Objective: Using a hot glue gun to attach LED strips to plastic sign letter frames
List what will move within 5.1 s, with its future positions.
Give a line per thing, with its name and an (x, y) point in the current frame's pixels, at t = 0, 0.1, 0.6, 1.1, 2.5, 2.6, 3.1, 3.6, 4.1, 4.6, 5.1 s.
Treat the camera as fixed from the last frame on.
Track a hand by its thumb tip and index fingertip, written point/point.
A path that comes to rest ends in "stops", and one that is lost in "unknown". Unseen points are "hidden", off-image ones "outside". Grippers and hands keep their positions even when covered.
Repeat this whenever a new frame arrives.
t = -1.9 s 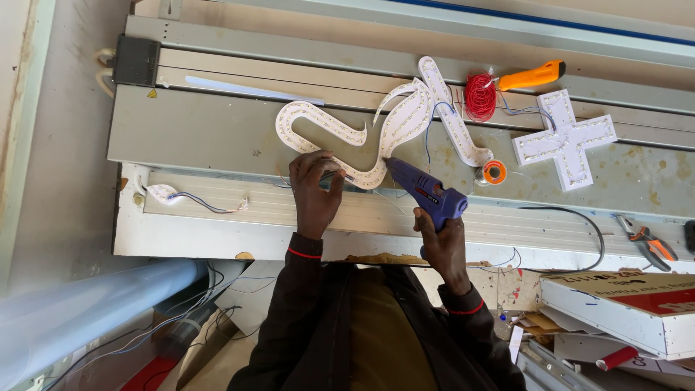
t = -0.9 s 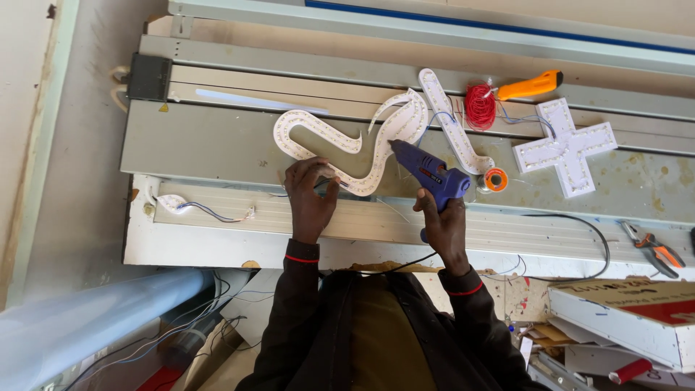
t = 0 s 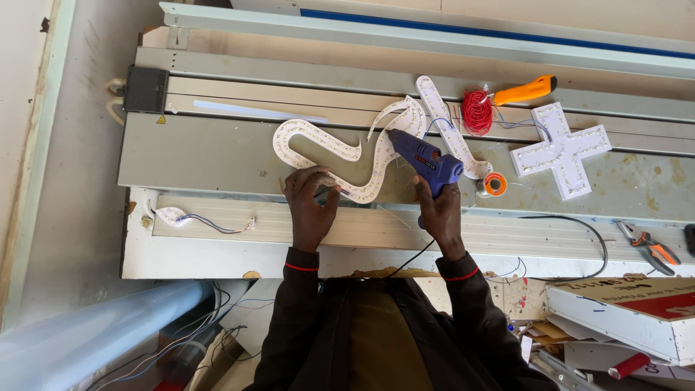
blue hot glue gun: (428, 164) (428, 165) (432, 184) (435, 185) (424, 145) (425, 143) (423, 138) (432, 134) (440, 130) (445, 128) (464, 129)
right hand: (415, 176)/(420, 187) (415, 178)/(422, 188) (419, 197)/(428, 210) (425, 203)/(436, 215) (417, 155)/(414, 180) (418, 156)/(416, 179) (419, 150)/(418, 174) (423, 142)/(426, 165) (429, 139)/(431, 163) (432, 139)/(436, 155) (449, 136)/(442, 146)

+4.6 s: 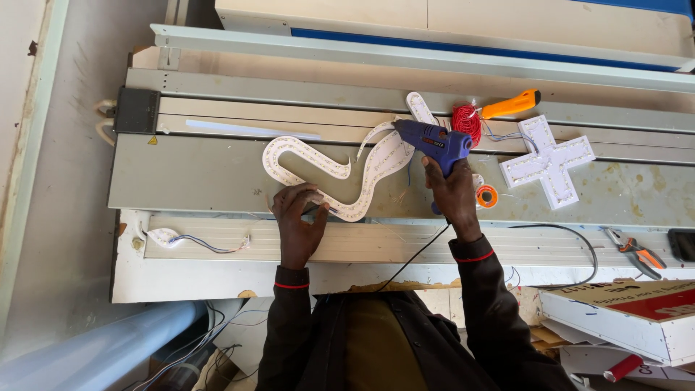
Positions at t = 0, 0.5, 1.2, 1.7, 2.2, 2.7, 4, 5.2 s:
blue hot glue gun: (435, 144) (455, 145) (450, 154) (448, 153) (468, 168) (459, 178) (426, 207) (370, 206)
left hand: (325, 203)/(322, 199) (326, 204)/(323, 200) (325, 203)/(323, 199) (326, 204)/(323, 199) (326, 204)/(323, 199) (325, 204)/(323, 199) (325, 204)/(323, 200) (299, 204)/(293, 184)
right hand: (424, 155)/(429, 171) (440, 152)/(434, 162) (438, 166)/(441, 179) (435, 164)/(440, 176) (457, 180)/(450, 186) (448, 188)/(446, 211) (423, 221)/(420, 239) (369, 219)/(373, 240)

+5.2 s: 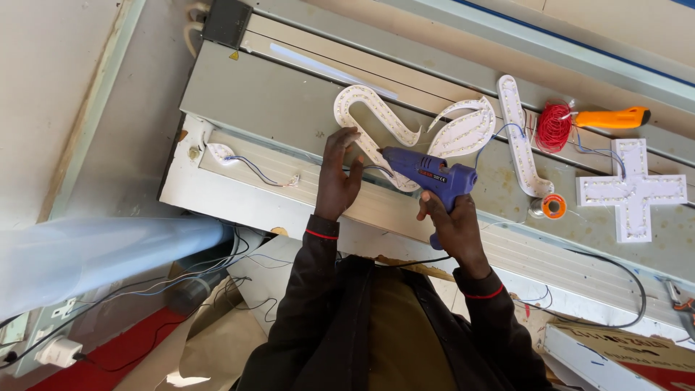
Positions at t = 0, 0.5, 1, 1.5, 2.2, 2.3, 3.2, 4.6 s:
blue hot glue gun: (432, 178) (429, 177) (430, 179) (415, 162) (413, 162) (416, 155) (391, 130) (406, 100)
left hand: (359, 157)/(360, 134) (356, 157)/(361, 136) (356, 157)/(359, 134) (352, 157)/(341, 124) (352, 157)/(337, 122) (352, 158)/(338, 123) (351, 157)/(328, 119) (347, 154)/(347, 138)
right hand: (427, 191)/(423, 213) (423, 191)/(419, 215) (424, 198)/(423, 214) (409, 178)/(409, 193) (408, 179)/(408, 193) (408, 170)/(408, 181) (384, 144)/(389, 163) (395, 114)/(404, 124)

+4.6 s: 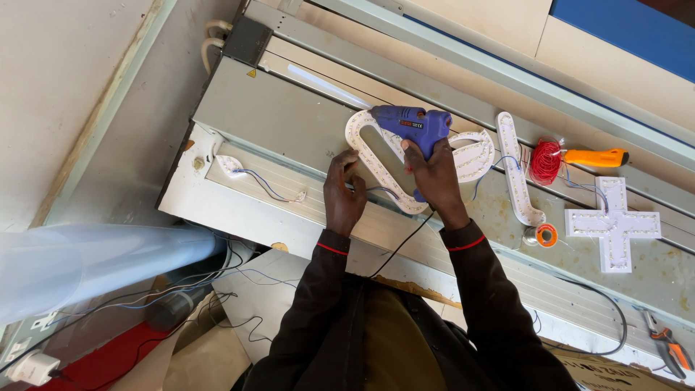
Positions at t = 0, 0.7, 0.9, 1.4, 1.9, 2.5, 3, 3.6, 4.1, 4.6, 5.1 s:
blue hot glue gun: (416, 128) (417, 134) (415, 133) (406, 130) (460, 136) (453, 172) (452, 167) (456, 170) (465, 178) (475, 194) (470, 196)
right hand: (405, 140)/(412, 150) (406, 146)/(414, 158) (407, 148)/(415, 162) (396, 148)/(408, 160) (451, 145)/(444, 149) (441, 184)/(443, 201) (438, 180)/(443, 197) (444, 182)/(447, 194) (449, 190)/(452, 205) (467, 206)/(461, 225) (459, 209)/(460, 226)

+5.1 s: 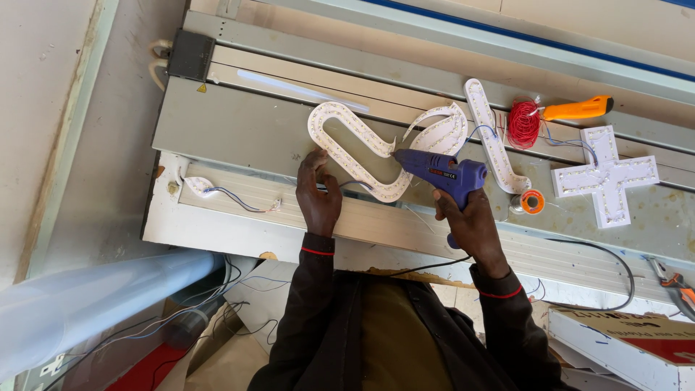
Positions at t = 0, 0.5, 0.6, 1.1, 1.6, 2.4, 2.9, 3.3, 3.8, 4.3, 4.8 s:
blue hot glue gun: (445, 175) (439, 168) (438, 172) (443, 176) (518, 187) (525, 230) (514, 224) (508, 220) (513, 222) (529, 232) (620, 267)
white snake-shaped LED sign frame: (387, 150) (387, 150) (387, 150) (387, 150) (387, 150) (387, 150) (387, 150) (387, 150) (385, 144) (387, 149) (369, 167)
left hand: (323, 174)/(325, 159) (323, 173)/(325, 160) (323, 173)/(325, 160) (324, 173)/(327, 160) (337, 205)/(344, 195) (382, 207)/(376, 198) (386, 210)/(384, 202) (384, 202)/(385, 201) (393, 194)/(386, 199) (384, 200)/(375, 198) (374, 230)/(365, 216)
right hand: (435, 190)/(440, 208) (430, 183)/(436, 198) (429, 186)/(436, 200) (434, 191)/(443, 205) (503, 192)/(484, 200) (508, 244)/(491, 239) (497, 240)/(480, 235) (493, 235)/(476, 231) (498, 234)/(480, 230) (510, 239)/(493, 234) (545, 275)/(544, 238)

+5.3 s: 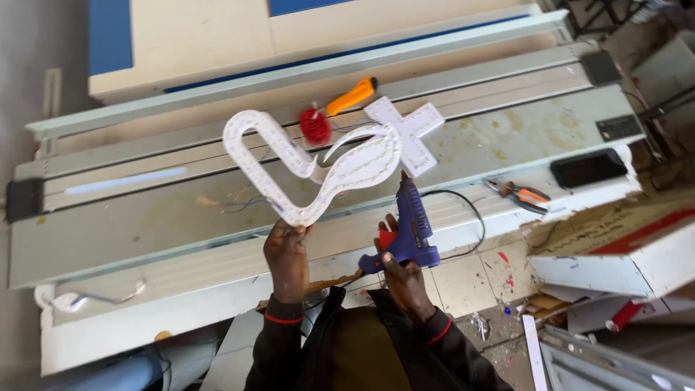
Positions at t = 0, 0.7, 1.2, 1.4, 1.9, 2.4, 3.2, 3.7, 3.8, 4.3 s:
blue hot glue gun: (409, 230) (433, 240) (331, 216) (227, 217) (97, 207) (92, 196) (93, 211) stops
white snake-shaped LED sign frame: (312, 166) (495, 124) stops
left hand: (303, 226)/(297, 215) (448, 134)/(447, 117) (268, 241)/(268, 230) (213, 276)/(212, 265) (131, 255)/(115, 248) (111, 237)/(96, 233) (190, 214)/(182, 208) (218, 215)/(213, 206) (245, 211)/(240, 203) (317, 230)/(315, 222)
right hand: (382, 244)/(376, 243) (409, 257)/(415, 232) (318, 241)/(304, 224) (230, 251)/(222, 235) (121, 245)/(101, 222) (126, 231)/(108, 198) (178, 214)/(176, 200) (325, 202)/(314, 196) (346, 192)/(345, 178) (345, 195)/(349, 173)

